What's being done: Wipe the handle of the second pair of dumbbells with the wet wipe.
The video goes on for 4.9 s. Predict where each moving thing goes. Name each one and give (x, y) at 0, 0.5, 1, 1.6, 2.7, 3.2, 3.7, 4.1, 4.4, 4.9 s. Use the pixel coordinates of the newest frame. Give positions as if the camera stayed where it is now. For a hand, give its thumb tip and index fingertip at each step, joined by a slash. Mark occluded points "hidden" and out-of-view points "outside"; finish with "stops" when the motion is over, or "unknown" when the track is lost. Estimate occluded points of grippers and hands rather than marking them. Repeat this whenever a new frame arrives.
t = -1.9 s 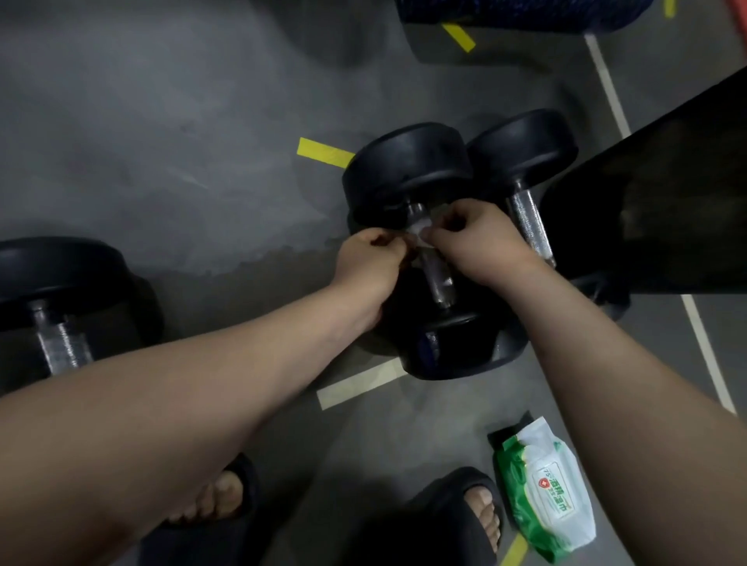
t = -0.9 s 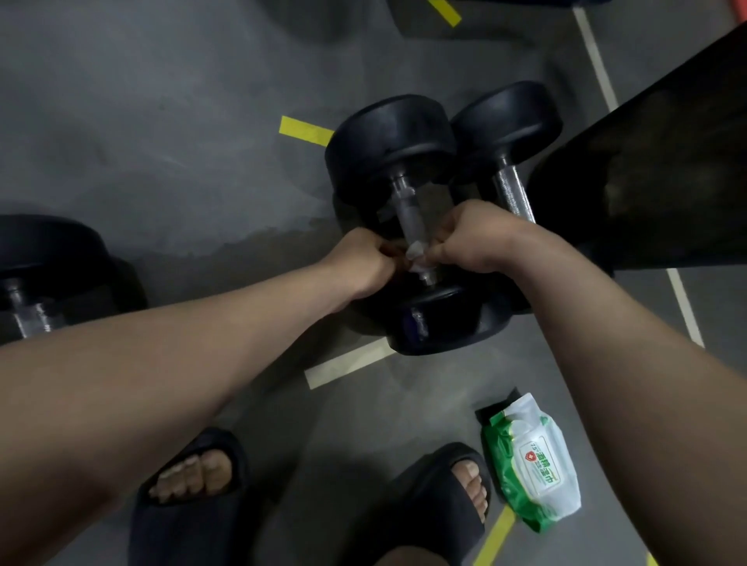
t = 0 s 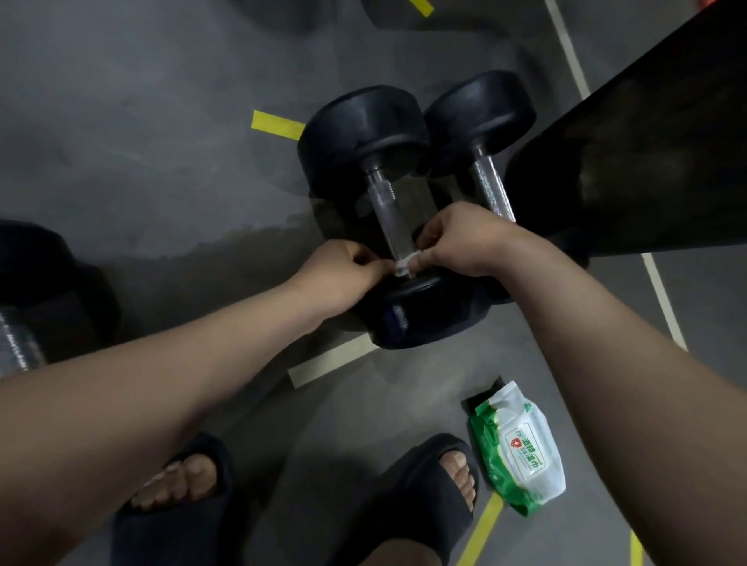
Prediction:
white wet wipe: (406, 265) (387, 220) (403, 239) (379, 185) (415, 257) (417, 237) (380, 239) (393, 258) (403, 258) (399, 237)
left hand: (399, 260)/(388, 271) (397, 302)/(378, 293) (395, 301)/(373, 293) (399, 302)/(371, 295) (396, 304)/(374, 295) (400, 294)/(374, 289) (380, 253)/(375, 246) (397, 260)/(391, 268) (418, 255)/(396, 260) (414, 224)/(397, 233)
right hand: (399, 267)/(420, 260) (376, 218)/(392, 197) (392, 236)/(395, 229) (374, 179)/(378, 191) (412, 268)/(430, 260) (412, 240)/(415, 240) (434, 235)/(431, 235) (448, 248)/(436, 252) stops

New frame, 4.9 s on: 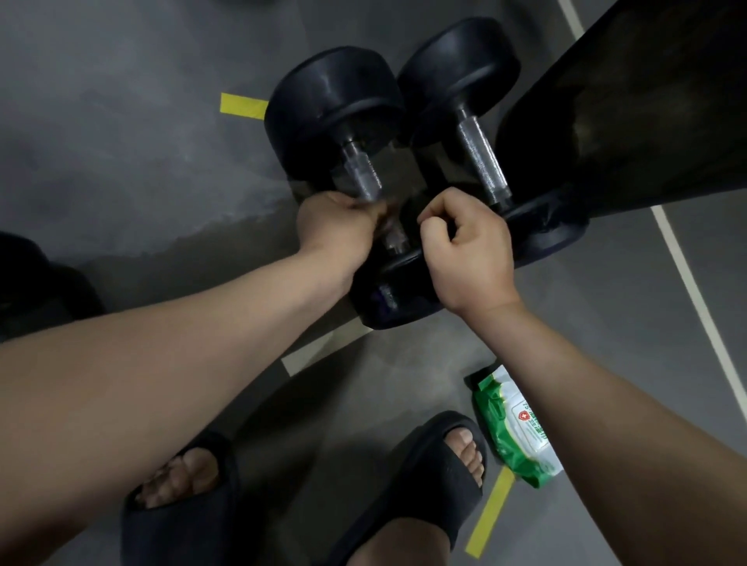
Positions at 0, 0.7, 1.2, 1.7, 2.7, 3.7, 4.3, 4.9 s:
white wet wipe: (382, 212) (367, 154) (358, 153) (341, 163) (348, 172) (369, 145) (373, 148) (358, 168)
left hand: (396, 197)/(379, 208) (376, 142)/(360, 156) (352, 149)/(341, 164) (359, 181)/(372, 176) (341, 176)/(347, 171) (306, 153)/(280, 158) (291, 158)/(305, 159) (332, 256)/(337, 261)
right hand: (435, 220)/(424, 227) (435, 222)/(426, 229) (436, 222)/(426, 229) (438, 223)/(427, 229) (363, 175)/(353, 162) (358, 144)/(362, 167) (369, 157)/(364, 156) (345, 177)/(377, 175)

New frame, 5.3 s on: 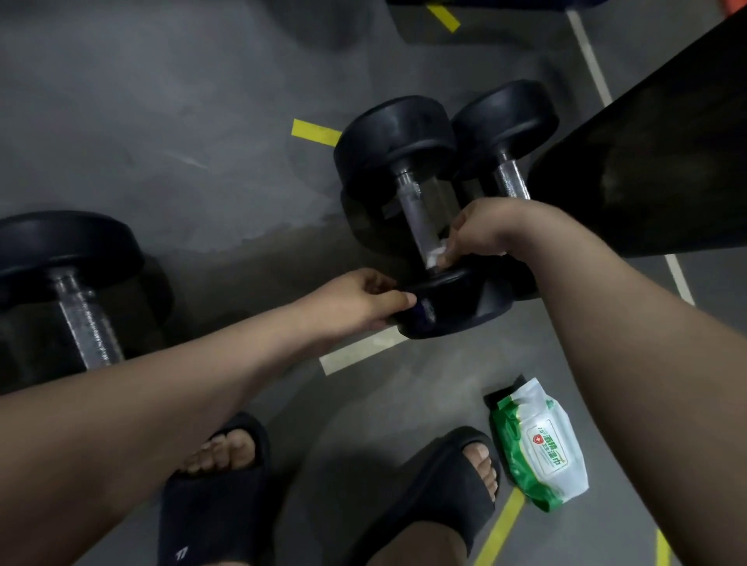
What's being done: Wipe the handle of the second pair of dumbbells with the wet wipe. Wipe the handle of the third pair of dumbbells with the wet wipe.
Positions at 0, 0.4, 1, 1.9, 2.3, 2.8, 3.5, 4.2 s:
white wet wipe: (435, 257) (432, 260) (400, 185) (274, 292) hidden hidden hidden outside
left hand: (411, 296)/(403, 296) (404, 306)/(395, 298) (404, 300)/(395, 295) (241, 296)/(254, 271) unknown
right hand: (433, 270)/(450, 260) (428, 265)/(441, 248) (399, 185)/(412, 194) (300, 291)/(265, 272) unknown

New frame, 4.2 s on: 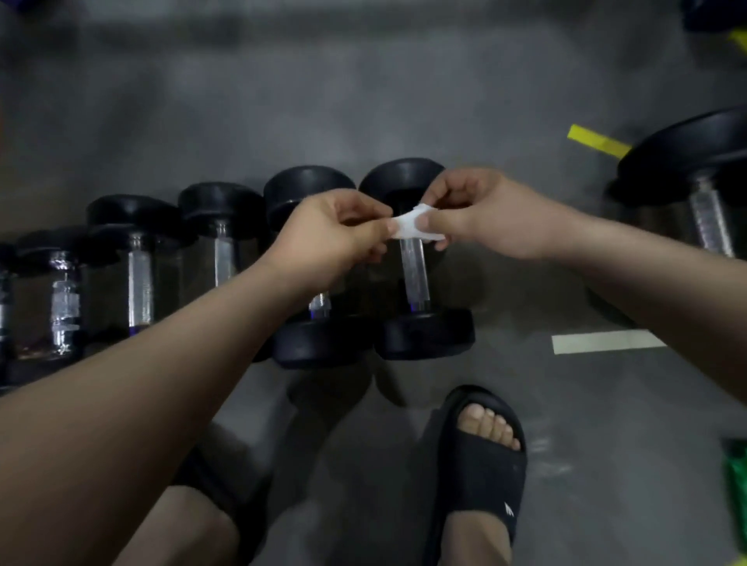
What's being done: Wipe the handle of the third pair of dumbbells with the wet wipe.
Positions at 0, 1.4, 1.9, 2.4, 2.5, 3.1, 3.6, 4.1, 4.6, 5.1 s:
white wet wipe: (414, 224) (420, 245) (418, 241) (417, 268) (418, 281) (410, 226) (422, 303) (418, 285) (420, 248) (434, 237)
small black dumbbell with chrome handle: (414, 268) (414, 268) (414, 268) (414, 268) (414, 268) (414, 268) (414, 268) (414, 268) (413, 261) (429, 260)
left hand: (387, 224)/(386, 220) (415, 316)/(387, 311) (414, 314)/(386, 312) (410, 303)/(386, 313) (410, 303)/(386, 313) (410, 302)/(384, 314) (408, 302)/(385, 312) (410, 303)/(387, 312) (414, 331)/(381, 322) (447, 324)/(415, 320)
right hand: (421, 221)/(425, 215) (418, 238)/(413, 237) (417, 233)/(409, 234) (421, 271)/(413, 270) (426, 287)/(416, 287) (421, 230)/(410, 225) (446, 304)/(425, 307) (427, 281)/(417, 282) (417, 249)/(413, 250) (435, 234)/(427, 234)

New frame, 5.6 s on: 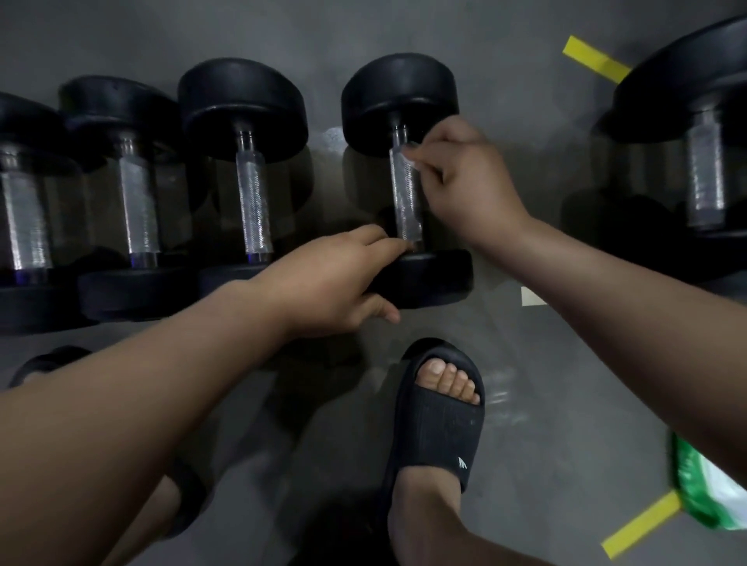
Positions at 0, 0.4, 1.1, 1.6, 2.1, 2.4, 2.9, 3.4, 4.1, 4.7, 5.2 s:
white wet wipe: (410, 155) (414, 160) (427, 153) (428, 200) (436, 179) (436, 231) (430, 208) (443, 232) (453, 192) (454, 148) (466, 163)
small black dumbbell with chrome handle: (406, 188) (410, 188) (425, 186) (428, 185) (424, 186) (422, 187) (426, 188) (429, 187) (442, 185) (450, 183) (462, 184)
left hand: (401, 316)/(411, 241) (415, 314)/(420, 245) (426, 303)/(434, 235) (435, 300)/(436, 232) (420, 298)/(426, 236) (408, 302)/(420, 243) (421, 301)/(428, 241) (438, 302)/(406, 242) (463, 298)/(434, 254) (464, 313)/(462, 250) (469, 273)/(450, 247)
right hand: (413, 157)/(406, 158) (420, 161)/(410, 161) (438, 164)/(426, 156) (446, 194)/(428, 195) (432, 176)/(434, 179) (453, 233)/(439, 237) (428, 211)/(428, 202) (446, 237)/(439, 232) (451, 187)/(447, 179) (464, 149)/(456, 145) (476, 162)/(464, 161)

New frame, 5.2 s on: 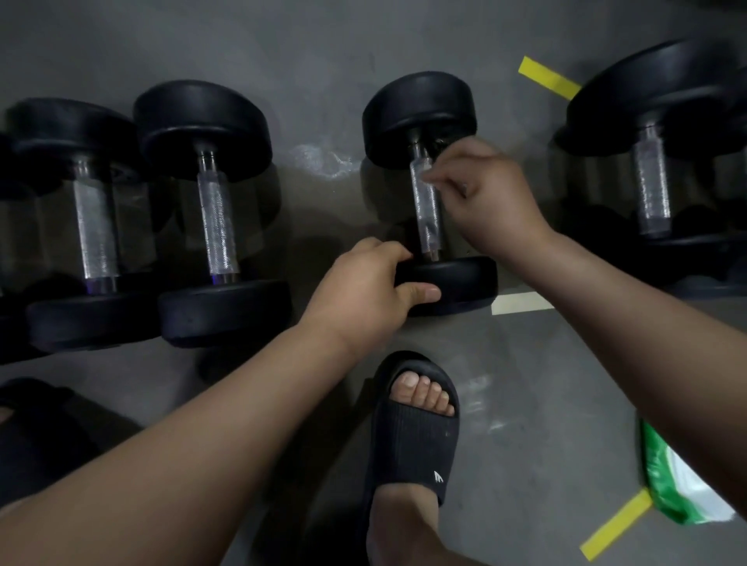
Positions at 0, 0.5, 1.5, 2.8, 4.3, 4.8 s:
white wet wipe: (428, 179) (435, 157) (438, 215) (456, 222) (471, 151) (477, 165)
small black dumbbell with chrome handle: (426, 200) (437, 196) (438, 198) (444, 198) (478, 198) (486, 198)
left hand: (434, 287)/(416, 261) (461, 283)/(431, 268) (439, 277)/(427, 253) (448, 276)/(434, 251) (484, 267)/(467, 249) (502, 266)/(481, 253)
right hand: (438, 178)/(427, 177) (446, 157)/(434, 153) (446, 220)/(436, 215) (464, 225)/(453, 223) (479, 159)/(469, 155) (485, 167)/(479, 164)

